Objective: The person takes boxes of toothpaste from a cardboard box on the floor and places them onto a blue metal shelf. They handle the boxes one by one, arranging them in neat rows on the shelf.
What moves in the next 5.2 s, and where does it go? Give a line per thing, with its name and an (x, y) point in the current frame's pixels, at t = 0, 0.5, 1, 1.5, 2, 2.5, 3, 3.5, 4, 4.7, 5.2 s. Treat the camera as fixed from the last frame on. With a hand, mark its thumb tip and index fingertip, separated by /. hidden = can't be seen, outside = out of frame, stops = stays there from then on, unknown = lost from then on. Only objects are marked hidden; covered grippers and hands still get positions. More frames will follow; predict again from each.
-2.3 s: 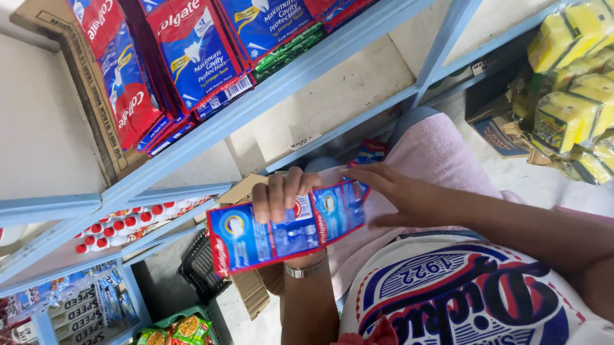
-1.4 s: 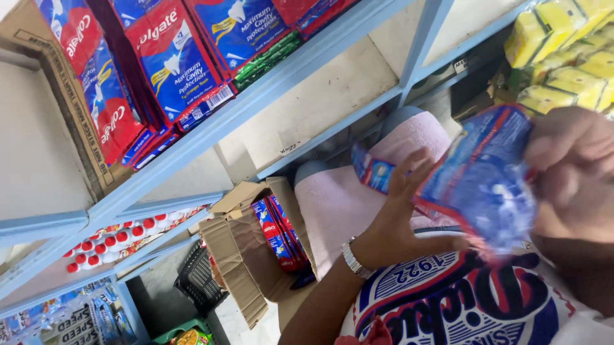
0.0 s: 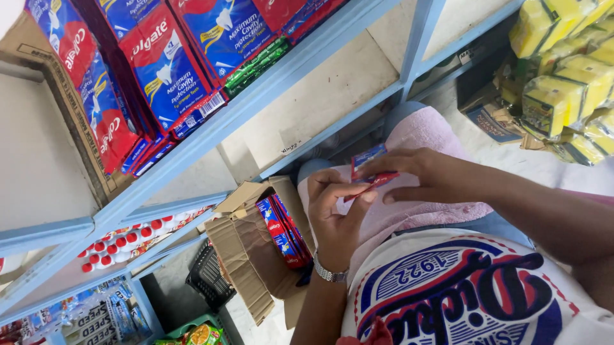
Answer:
red and blue Colgate sachet strip: (369, 174) (436, 116) (501, 131) (452, 108) (434, 101) (445, 91) (365, 185) (354, 181) (360, 182) (345, 208) (294, 211)
left hand: (375, 195)/(364, 189) (371, 179)/(344, 151) (371, 173)/(366, 161) (358, 222)/(352, 198) (355, 224)/(355, 197) (346, 221)/(341, 192) (353, 230)/(344, 178) (350, 179)/(321, 153) (339, 185)/(310, 159) (327, 193)/(343, 181) (284, 215)/(280, 194)
right hand: (388, 199)/(364, 171) (447, 123)/(440, 112) unknown

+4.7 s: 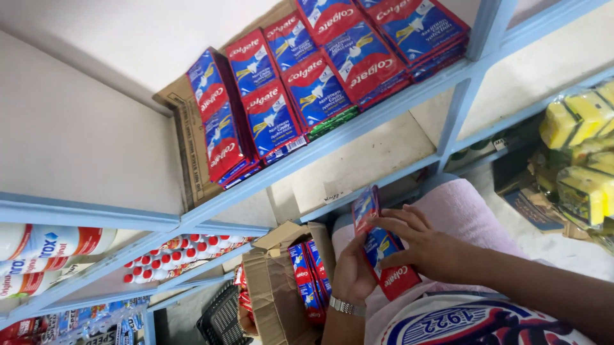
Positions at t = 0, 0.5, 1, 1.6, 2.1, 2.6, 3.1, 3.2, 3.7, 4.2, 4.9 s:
red and blue Colgate sachet strip: (382, 247) (340, 238) (280, 218) (194, 114) (265, 70) (272, 81) (267, 93) stops
left hand: (363, 234)/(380, 225) (327, 243)/(325, 224) (259, 240)/(256, 214) (176, 101)/(178, 87) (247, 42)/(223, 27) (251, 55)/(243, 28) (218, 96)/(202, 81) (226, 105)/(210, 91) (241, 105)/(225, 91) (260, 216)/(250, 200) (322, 288)/(305, 284)
right hand: (402, 270)/(383, 268) (403, 268)/(379, 254) (372, 256)/(355, 237) (299, 221)/(269, 165) (318, 160)/(302, 107) (314, 159)/(300, 105) (303, 159)/(287, 110) (297, 161)/(282, 109) (294, 159)/(272, 125) (349, 228)/(323, 207) (395, 260)/(380, 250)

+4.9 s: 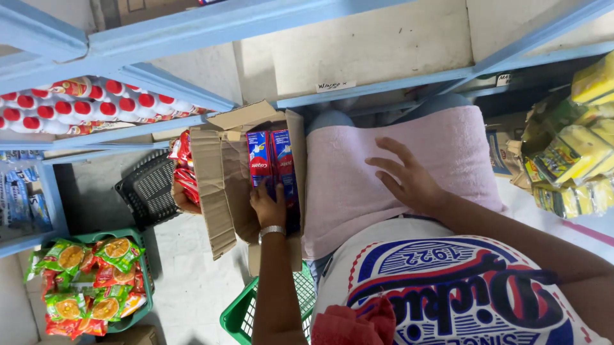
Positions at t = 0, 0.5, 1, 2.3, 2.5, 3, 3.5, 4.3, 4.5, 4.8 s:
red and blue Colgate sachet strip: (284, 163) (289, 162) (290, 156) (399, 171) (420, 176) (426, 179) (466, 164) (543, 133) (556, 129) (553, 129)
left hand: (281, 185)/(263, 177) (298, 192)/(293, 184) (270, 163)/(271, 167) (377, 172)/(376, 158) (386, 187)/(389, 164) (393, 186)/(393, 176) (427, 166)/(423, 154) (400, 185)/(393, 167) (396, 183)/(396, 163) (384, 163)/(381, 153)
right hand: (380, 177)/(369, 163) (390, 163)/(380, 152) (392, 163)/(383, 156) (439, 141)/(422, 132) (447, 138)/(428, 124) (453, 131)/(434, 113) (455, 169)/(454, 128) (602, 105)/(591, 98) outside outside

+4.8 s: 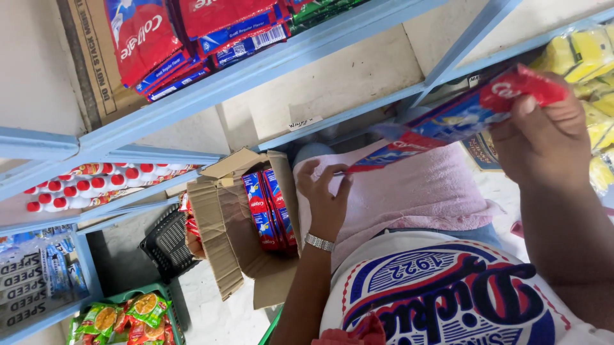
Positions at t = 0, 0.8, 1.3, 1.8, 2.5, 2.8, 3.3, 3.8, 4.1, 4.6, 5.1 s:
red and blue Colgate sachet strip: (446, 125) (406, 203) (418, 167) (383, 162) (341, 75) outside outside outside outside stops
left hand: (352, 179)/(347, 171) (347, 177)/(348, 153) (400, 210)/(389, 171) (376, 192)/(353, 144) (321, 109)/(271, 40) outside outside (255, 38)/outside (270, 38)/outside (275, 28)/outside (274, 24)/outside
right hand: (529, 100)/(517, 88) (475, 229)/(447, 217) (440, 134)/(448, 88) (394, 187)/(406, 108) (413, 167)/(421, 59) (414, 82)/(399, 12) (388, 20)/outside (365, 22)/outside (358, 9)/outside (345, 25)/outside (346, 29)/outside

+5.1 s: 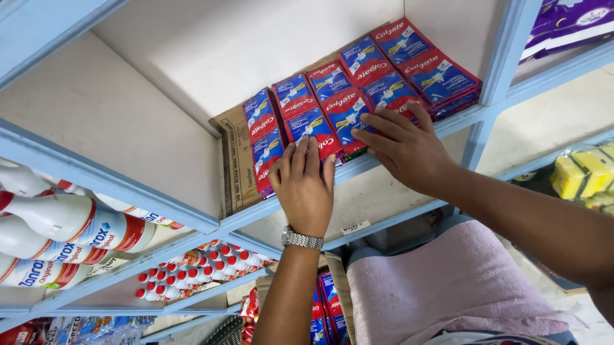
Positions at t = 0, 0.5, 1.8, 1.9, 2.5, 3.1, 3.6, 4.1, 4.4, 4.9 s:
red and blue Colgate sachet strip: (318, 314) hidden (307, 299) (305, 298) (312, 306) (307, 288) (366, 289) (381, 280) (367, 268) (388, 273)
left hand: (332, 157)/(312, 139) (340, 249)/(339, 232) (317, 306)/(304, 311) (314, 305)/(303, 310) (305, 297)/(292, 307) (294, 289)/(294, 275) (414, 303)/(393, 275) (379, 273)/(364, 254) (370, 262)/(345, 240) (409, 281)/(384, 251)
right hand: (373, 156)/(355, 134) (393, 240)/(376, 221) (413, 270)/(401, 261) (412, 269)/(401, 261) (413, 267)/(403, 259) (412, 269)/(401, 260) (401, 258)/(392, 266) (430, 289)/(408, 271) (432, 285)/(409, 267) (422, 266)/(402, 245)

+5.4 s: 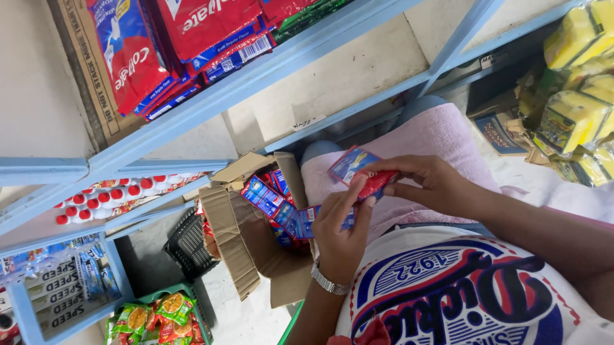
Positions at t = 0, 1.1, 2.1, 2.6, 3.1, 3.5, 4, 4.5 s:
red and blue Colgate sachet strip: (345, 192) (347, 195) (439, 122) (466, 106) (455, 115) (389, 174) (378, 178) (393, 141)
left hand: (370, 200)/(359, 174) (374, 203)/(367, 189) (351, 203)/(345, 184) (330, 213)/(326, 197) (348, 231)/(346, 209) (353, 223)/(351, 188) (358, 203)/(355, 189) (352, 203)/(340, 183)
right hand: (388, 192)/(369, 167) (390, 200)/(378, 187) (523, 87)/(498, 99) outside/(601, 35) outside/(599, 37) (457, 114)/(453, 100) (403, 165)/(390, 145) (471, 118)/(451, 108)

